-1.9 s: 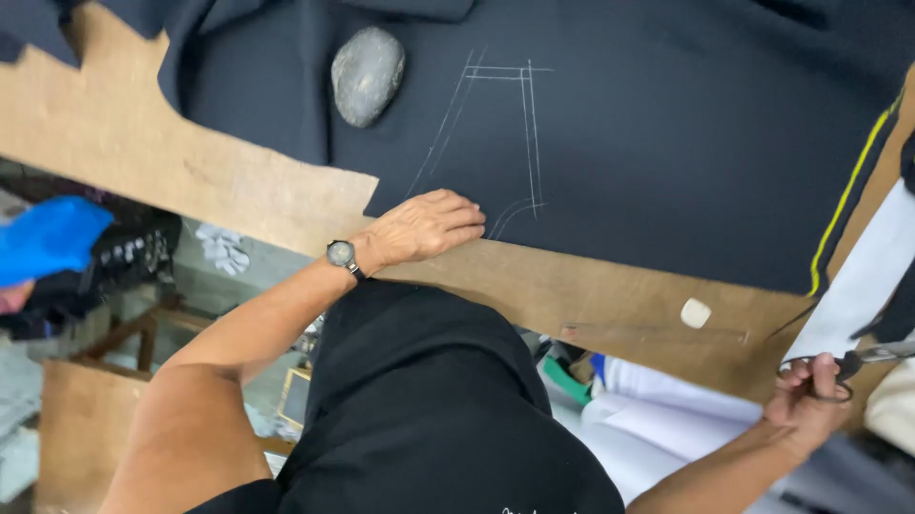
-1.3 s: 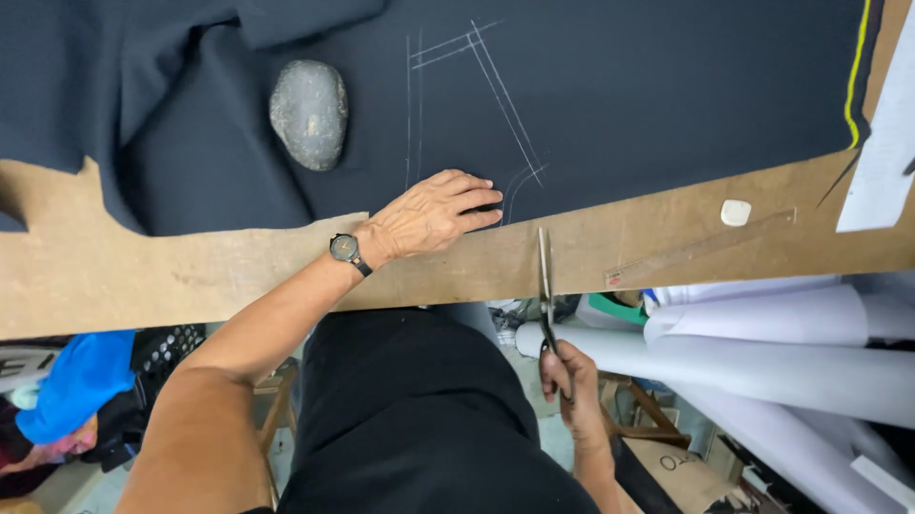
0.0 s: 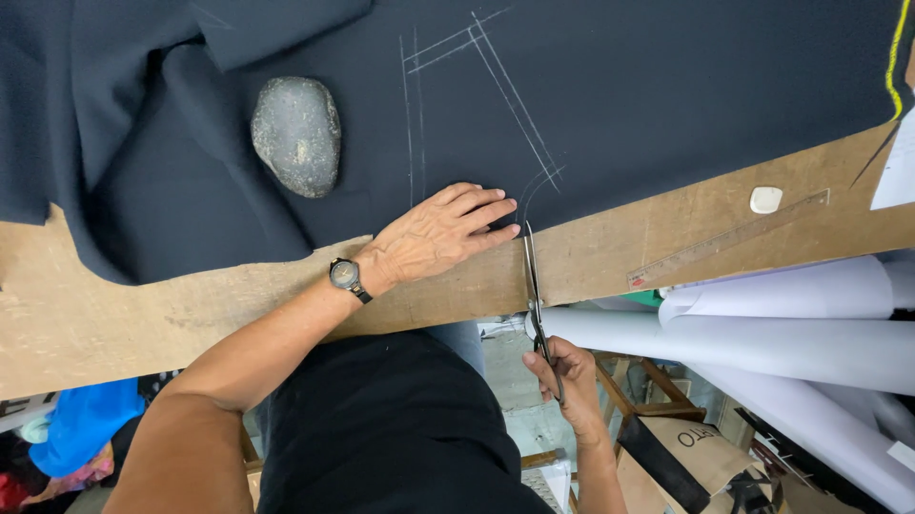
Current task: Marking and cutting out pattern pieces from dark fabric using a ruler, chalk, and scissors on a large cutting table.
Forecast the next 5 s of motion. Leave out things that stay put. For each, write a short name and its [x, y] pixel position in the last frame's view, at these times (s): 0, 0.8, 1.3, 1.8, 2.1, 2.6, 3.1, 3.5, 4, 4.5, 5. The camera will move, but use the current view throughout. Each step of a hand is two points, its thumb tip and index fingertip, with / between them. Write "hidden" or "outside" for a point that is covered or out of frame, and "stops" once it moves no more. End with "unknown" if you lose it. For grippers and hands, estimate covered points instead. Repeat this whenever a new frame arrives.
metal tailor's scissors with black handles: [536, 314] [534, 308] [529, 309] [525, 308] [525, 304] [513, 302] [520, 297] [518, 296] [507, 295] [504, 285] [486, 278]
left hand: [472, 223]/[516, 227] [471, 220]/[517, 227] [474, 220]/[515, 224] [506, 194]/[533, 187] [507, 192]/[527, 187] [500, 195]/[527, 186] [480, 203]/[525, 185] [493, 200]/[528, 182] [503, 196]/[531, 178] [502, 194]/[532, 174] [503, 188]/[533, 172]
right hand: [523, 355]/[546, 376] [521, 355]/[546, 378] [508, 357]/[535, 374] [507, 356]/[532, 373] [508, 349]/[528, 369] [487, 346]/[512, 372] [496, 334]/[517, 364] [492, 335]/[517, 365] [475, 337]/[503, 366] [474, 321]/[494, 355] [455, 308]/[455, 340]

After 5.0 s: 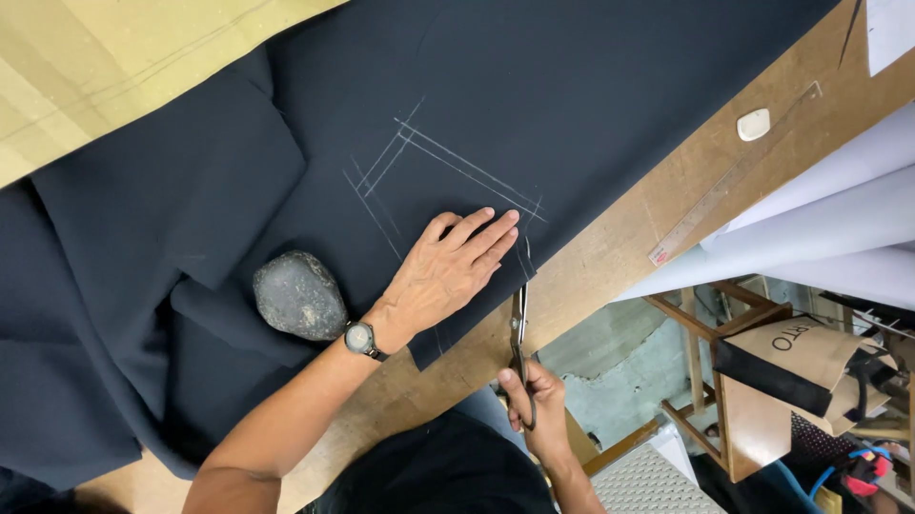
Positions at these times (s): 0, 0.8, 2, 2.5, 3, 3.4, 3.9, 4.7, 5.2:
metal tailor's scissors with black handles: [518, 328] [520, 312] [506, 304] [501, 301] [500, 295] [498, 296] [498, 296] [531, 304] [587, 252]
right hand: [502, 369]/[515, 398] [501, 353]/[511, 380] [480, 338]/[480, 378] [468, 332]/[470, 370] [474, 328]/[464, 365] [466, 327]/[462, 361] [470, 328]/[460, 367] [542, 347]/[537, 380] [626, 271]/[635, 303]

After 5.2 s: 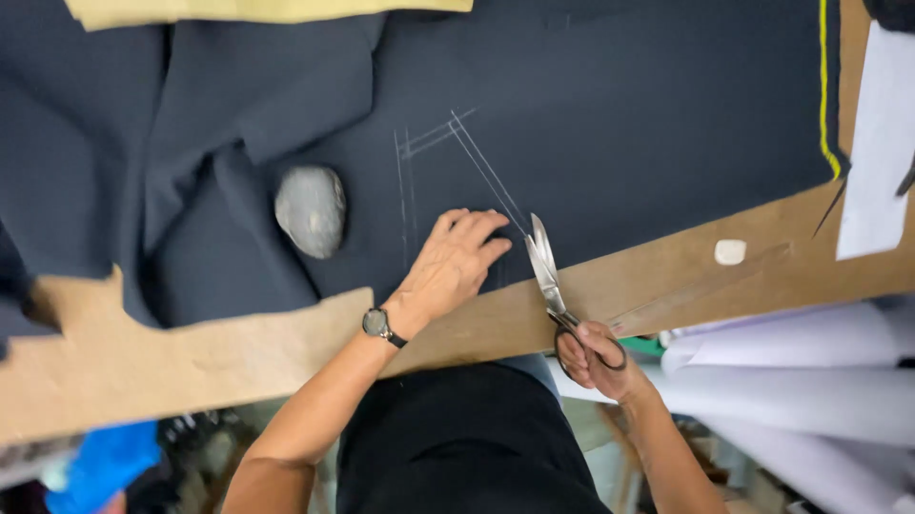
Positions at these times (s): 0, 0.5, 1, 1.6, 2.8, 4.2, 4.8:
metal tailor's scissors with black handles: [553, 297] [568, 288] [569, 284] [567, 282] [554, 260] [538, 240] [532, 229]
left hand: [486, 260]/[504, 246] [502, 236]/[488, 192] [503, 239]/[488, 194] [498, 237]/[483, 195] [494, 237]/[480, 192] [491, 226]/[473, 188] [476, 195]/[444, 140]
right hand: [578, 324]/[577, 357] [589, 311]/[604, 341] [577, 326]/[603, 341] [575, 326]/[609, 336] [561, 303]/[593, 313] [542, 286]/[580, 293] [538, 273]/[565, 289]

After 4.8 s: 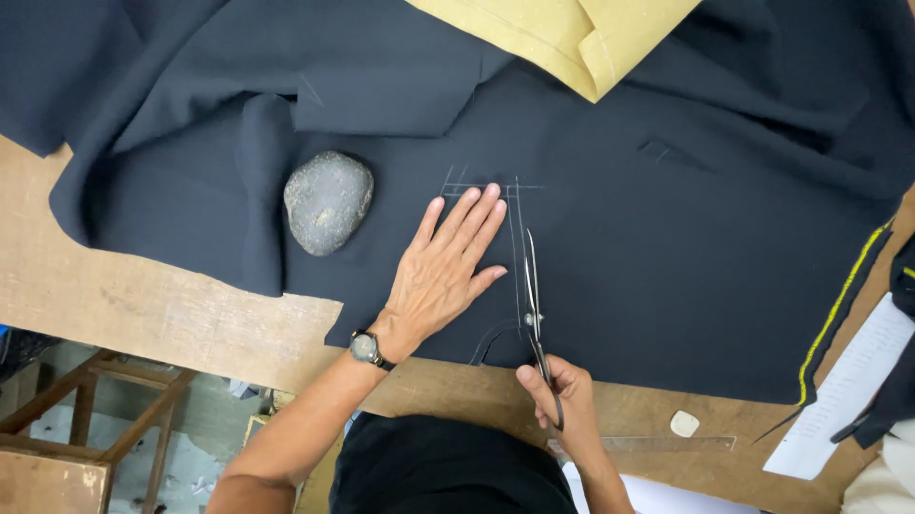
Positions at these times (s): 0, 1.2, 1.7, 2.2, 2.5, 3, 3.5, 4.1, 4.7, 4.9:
metal tailor's scissors with black handles: [535, 321] [533, 290] [532, 289] [531, 280] [530, 280] [531, 279] [573, 270] [612, 198] [602, 191] [600, 192]
left hand: [504, 267]/[505, 203] [502, 263]/[501, 198] [503, 262]/[501, 198] [502, 263]/[500, 197] [502, 262]/[499, 197] [501, 264]/[499, 197] [496, 267]/[501, 222] [482, 270]/[495, 232] stops
right hand: [521, 368]/[538, 395] [516, 336]/[544, 366] [517, 336]/[542, 365] [509, 329]/[545, 356] [512, 326]/[538, 356] [509, 328]/[543, 356] [607, 303]/[625, 336] [655, 230]/[695, 216] [643, 230]/[690, 176] [641, 230]/[688, 175]

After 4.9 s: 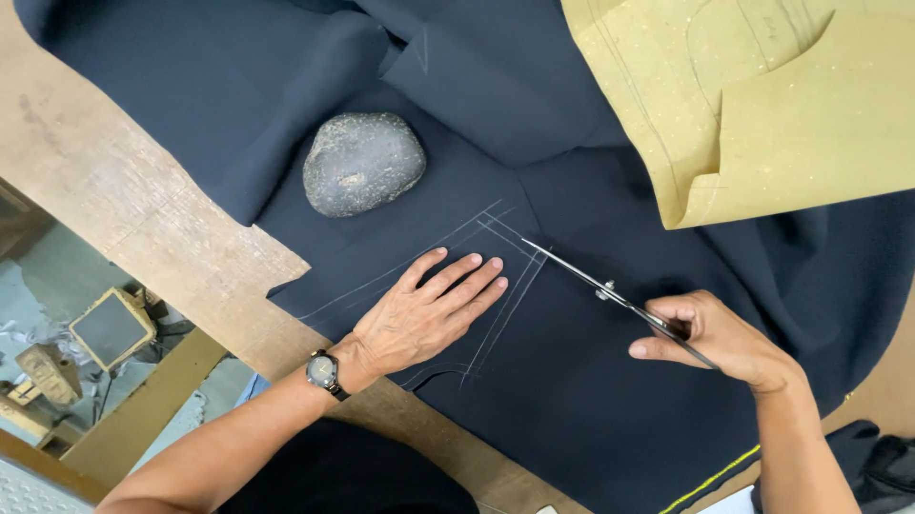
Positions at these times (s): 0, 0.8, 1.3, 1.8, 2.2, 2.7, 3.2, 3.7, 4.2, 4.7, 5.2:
metal tailor's scissors with black handles: [610, 294] [610, 295] [597, 289] [589, 288] [581, 284] [574, 280] [571, 276] [569, 277] [568, 276] [599, 406] [484, 498]
left hand: [470, 307]/[504, 281] [472, 308]/[503, 280] [470, 308]/[501, 282] [471, 308]/[499, 282] [469, 307]/[498, 281] [471, 307]/[498, 281] [463, 304]/[498, 282] [462, 304]/[497, 282] [469, 310]/[498, 283] [470, 307]/[499, 286] [448, 305]/[488, 294]
right hand: [626, 349]/[694, 328] [629, 355]/[692, 323] [613, 347]/[677, 324] [604, 351]/[667, 325] [594, 340]/[659, 321] [586, 344]/[650, 322] [585, 339]/[646, 319] [581, 348]/[644, 319] [578, 339]/[641, 316] [591, 462]/[590, 468] outside

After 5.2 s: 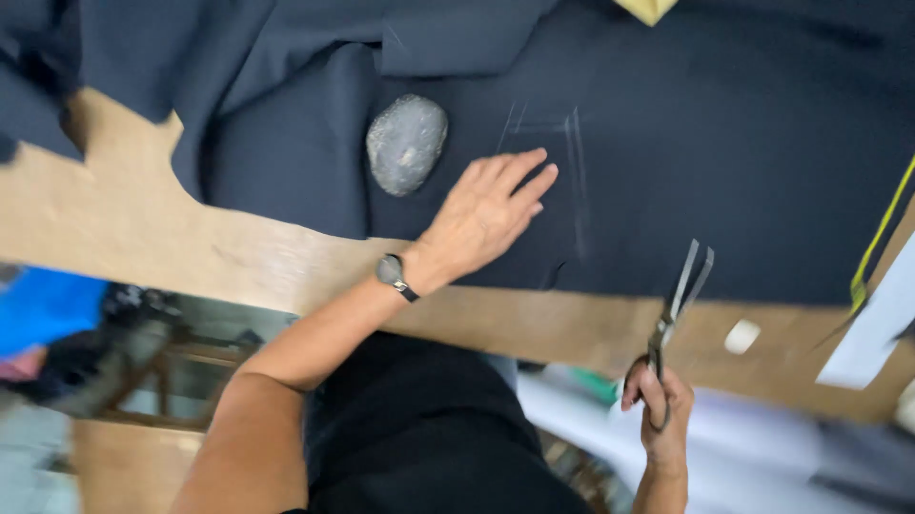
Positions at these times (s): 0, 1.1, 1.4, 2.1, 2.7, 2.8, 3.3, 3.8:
metal tailor's scissors with black handles: [662, 333] [415, 352] [400, 347] [396, 344] [395, 343] [394, 343] [395, 343] [402, 332]
left hand: [531, 201]/[552, 171] [412, 279]/[428, 272] [411, 277]/[429, 271] [403, 265]/[429, 270] stops
right hand: [644, 371]/[630, 399] [386, 384]/[379, 405] [364, 378]/[363, 401] [357, 370]/[356, 395] [354, 368]/[352, 393] [354, 367]/[352, 393] [350, 371]/[357, 401] [365, 360]/[364, 385]

